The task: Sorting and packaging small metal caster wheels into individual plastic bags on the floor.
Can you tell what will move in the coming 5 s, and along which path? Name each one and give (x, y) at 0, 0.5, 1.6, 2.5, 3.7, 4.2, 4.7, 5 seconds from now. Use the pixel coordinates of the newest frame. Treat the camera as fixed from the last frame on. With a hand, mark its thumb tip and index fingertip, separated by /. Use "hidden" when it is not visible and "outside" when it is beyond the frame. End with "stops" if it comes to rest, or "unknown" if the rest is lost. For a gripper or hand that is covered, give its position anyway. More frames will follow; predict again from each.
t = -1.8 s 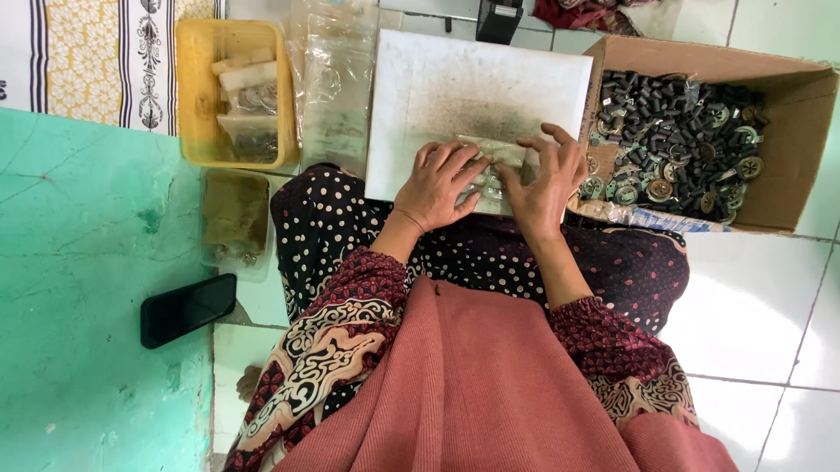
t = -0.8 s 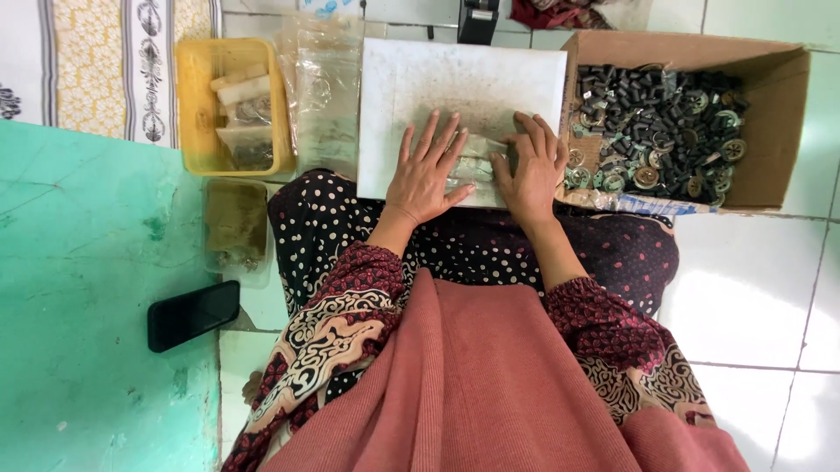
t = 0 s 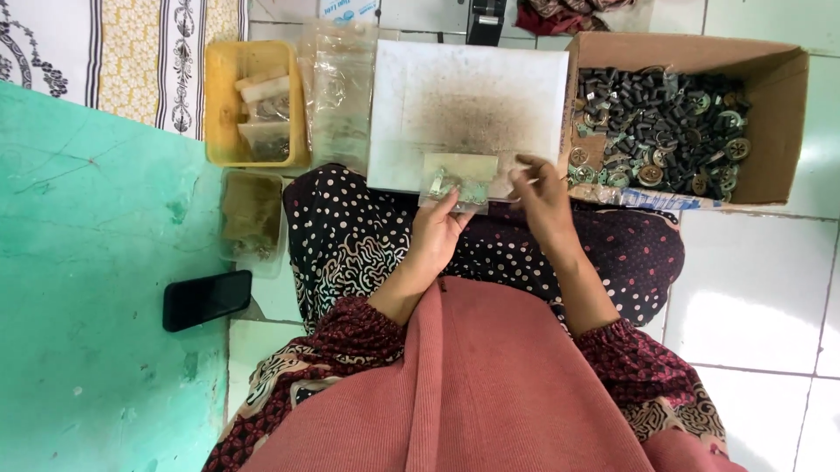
small clear plastic bag of metal parts: (458, 181) (432, 183) hidden hidden hidden hidden hidden hidden
left hand: (455, 190)/(458, 180) (415, 192)/(400, 174) (335, 113)/(336, 120) (674, 185)/(674, 186) (609, 121)/(622, 105) (603, 112)/(614, 105) (604, 109)/(607, 112) (603, 109)/(609, 114)
right hand: (514, 171)/(520, 158) (455, 196)/(456, 186) (422, 153)/(425, 150) (725, 159)/(759, 126) (659, 163)/(697, 120) (651, 135)/(671, 91) (612, 145)/(617, 107) (629, 149)/(627, 127)

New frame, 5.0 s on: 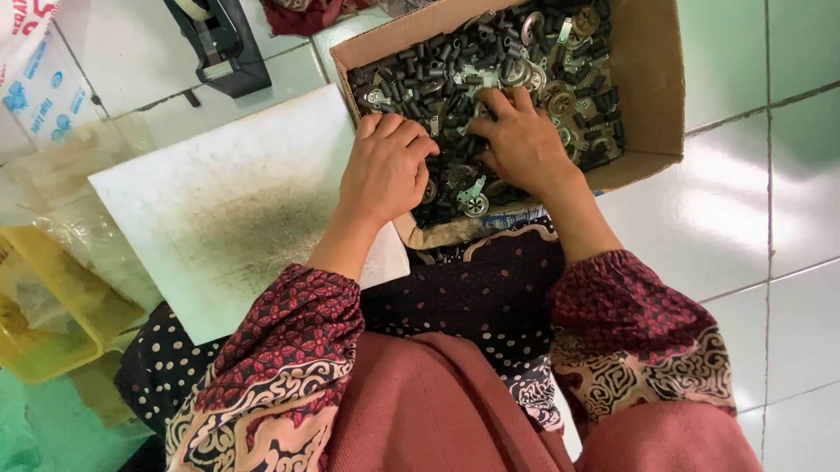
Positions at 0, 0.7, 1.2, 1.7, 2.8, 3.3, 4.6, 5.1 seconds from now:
silver spoked caster wheel: hidden hidden (439, 138) (439, 138) (435, 137) (436, 135) (159, 190) (158, 196)
metal caster wheel with bracket: hidden hidden hidden (494, 141) (481, 126) (487, 122) (177, 207) (171, 216)
left hand: (421, 152)/(432, 153) (422, 154)/(437, 142) (423, 152)/(435, 146) (426, 152)/(435, 142) (438, 153)/(427, 149) (433, 150)/(433, 142) (121, 200)/(111, 175) (145, 219)/(136, 195)
right hand: (486, 157)/(475, 130) (459, 149)/(455, 129) (554, 90)/(571, 32) (495, 144)/(489, 105) (492, 119)/(489, 104) (493, 125)/(508, 84) (184, 201)/(170, 189) (180, 201)/(172, 185)

